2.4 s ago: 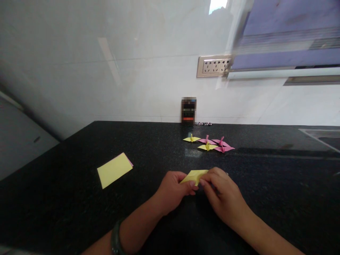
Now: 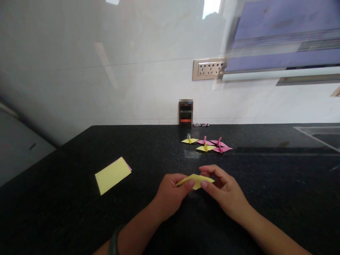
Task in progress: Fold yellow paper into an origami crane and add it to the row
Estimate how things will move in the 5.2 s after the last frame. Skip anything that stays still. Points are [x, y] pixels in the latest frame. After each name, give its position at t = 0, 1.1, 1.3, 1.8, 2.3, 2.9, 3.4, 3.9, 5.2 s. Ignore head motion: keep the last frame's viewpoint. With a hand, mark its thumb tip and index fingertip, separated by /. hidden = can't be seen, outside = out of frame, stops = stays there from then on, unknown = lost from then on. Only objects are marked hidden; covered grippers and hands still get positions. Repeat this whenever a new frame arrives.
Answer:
folded yellow origami paper: [196, 181] [200, 193] [198, 192] [199, 191] [198, 184] [198, 189] [198, 192] [198, 191] [197, 186]
left hand: [195, 181]/[197, 190] [200, 189]/[199, 189] [198, 184]/[200, 188] [198, 185]/[199, 187] [196, 187]/[198, 183] [196, 186]/[197, 188] [195, 187]/[197, 194] [194, 184]/[197, 190] [197, 184]/[191, 179]
right hand: [202, 180]/[201, 171] [205, 188]/[200, 193] [206, 187]/[200, 191] [205, 188]/[198, 191] [204, 186]/[197, 186] [203, 186]/[199, 191] [202, 187]/[200, 195] [202, 184]/[199, 193] [200, 184]/[201, 188]

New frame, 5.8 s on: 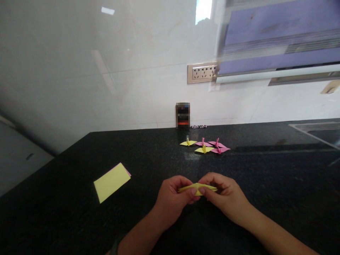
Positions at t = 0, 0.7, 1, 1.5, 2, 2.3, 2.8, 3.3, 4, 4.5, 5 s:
folded yellow origami paper: [197, 188] [199, 195] [199, 193] [198, 191] [195, 189] [196, 189] [198, 193] [197, 191] [195, 183] [195, 186] [194, 186]
left hand: [198, 189]/[195, 190] [199, 193]/[198, 192] [200, 192]/[197, 190] [199, 190]/[198, 187] [198, 192]/[198, 187] [196, 189]/[198, 188] [198, 191]/[199, 192] [193, 186]/[195, 189] [195, 185]/[197, 188] [194, 185]/[194, 190] [194, 182]/[198, 186]
right hand: [199, 189]/[199, 188] [207, 194]/[203, 199] [207, 192]/[202, 197] [206, 193]/[199, 195] [203, 189]/[198, 192] [202, 189]/[198, 192] [202, 190]/[200, 196] [202, 189]/[200, 194] [200, 185]/[196, 188] stops

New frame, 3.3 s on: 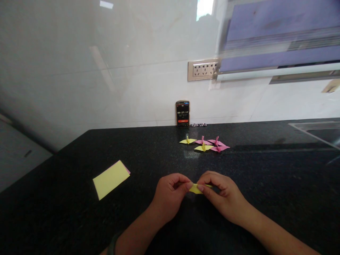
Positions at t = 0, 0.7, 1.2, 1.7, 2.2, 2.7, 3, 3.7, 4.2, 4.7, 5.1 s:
folded yellow origami paper: [196, 188] [194, 181] [194, 183] [193, 183] [193, 183] [193, 183] [194, 183] [192, 178] stops
right hand: [201, 186]/[199, 191] [199, 182]/[195, 186] [198, 182]/[197, 188] [198, 184]/[195, 187] [198, 184]/[192, 188] [198, 184]/[195, 186] [199, 185]/[197, 186] [199, 188]/[194, 189] [200, 188]/[194, 189] [200, 187]/[191, 184] [199, 187]/[193, 185]

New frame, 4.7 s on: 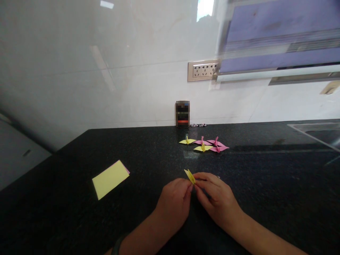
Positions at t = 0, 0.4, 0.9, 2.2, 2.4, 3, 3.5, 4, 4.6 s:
folded yellow origami paper: [191, 178] [191, 179] [194, 178] [198, 183] [197, 181] [194, 182] [194, 183] [194, 184] [193, 186]
left hand: [190, 188]/[196, 189] [191, 189]/[194, 192] [190, 188]/[194, 188] [193, 190]/[195, 191] [193, 189]/[195, 190] [189, 186]/[193, 186] [193, 186]/[194, 182] [195, 185]/[197, 191] [194, 185]/[198, 194]
right hand: [199, 188]/[191, 184] [198, 187]/[192, 185] [199, 184]/[194, 186] [197, 188]/[191, 189] [197, 186]/[191, 188] [197, 187]/[193, 189] [197, 185]/[197, 189] [196, 187]/[198, 193] [198, 183]/[197, 190]

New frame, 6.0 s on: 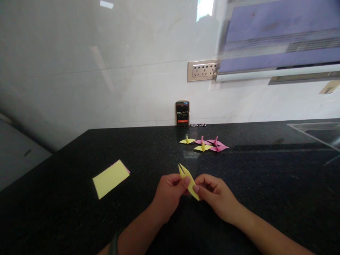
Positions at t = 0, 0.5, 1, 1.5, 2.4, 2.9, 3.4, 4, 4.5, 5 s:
left hand: [191, 176]/[195, 186] [192, 180]/[193, 191] [188, 176]/[193, 183] [197, 184]/[199, 187] [193, 190]/[193, 192] [193, 193]/[191, 196] [192, 189]/[191, 194] [191, 187]/[193, 191] [194, 182]/[193, 180] [197, 187]/[195, 184]
right hand: [194, 187]/[195, 191] [189, 191]/[193, 199] [192, 189]/[197, 199] [198, 182]/[196, 185] [203, 177]/[200, 175] [200, 189]/[195, 191] [200, 188]/[196, 192] [199, 187]/[196, 190] [193, 186]/[195, 189] [196, 182]/[196, 187]

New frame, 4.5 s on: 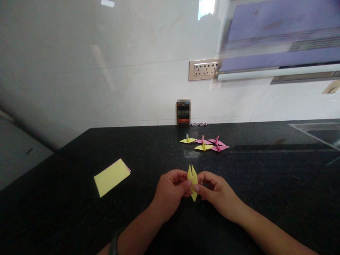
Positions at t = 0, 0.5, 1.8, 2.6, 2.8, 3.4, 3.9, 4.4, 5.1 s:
folded yellow origami paper: [193, 182] [196, 184] [197, 184] [192, 180] [191, 180] [189, 178] [191, 177] [191, 178] [190, 175]
left hand: [195, 181]/[194, 180] [198, 186]/[196, 184] [195, 183]/[197, 183] [195, 182]/[196, 182] [196, 183]/[198, 188] [194, 182]/[196, 187] [195, 184]/[198, 192] [195, 184]/[198, 191] [195, 183]/[196, 187]
right hand: [194, 185]/[196, 188] [196, 181]/[197, 186] [199, 178]/[198, 177] [197, 182]/[190, 180] [196, 182]/[190, 179] [197, 184]/[189, 181] [198, 188]/[194, 189] [197, 190]/[193, 192] [198, 187]/[192, 182]

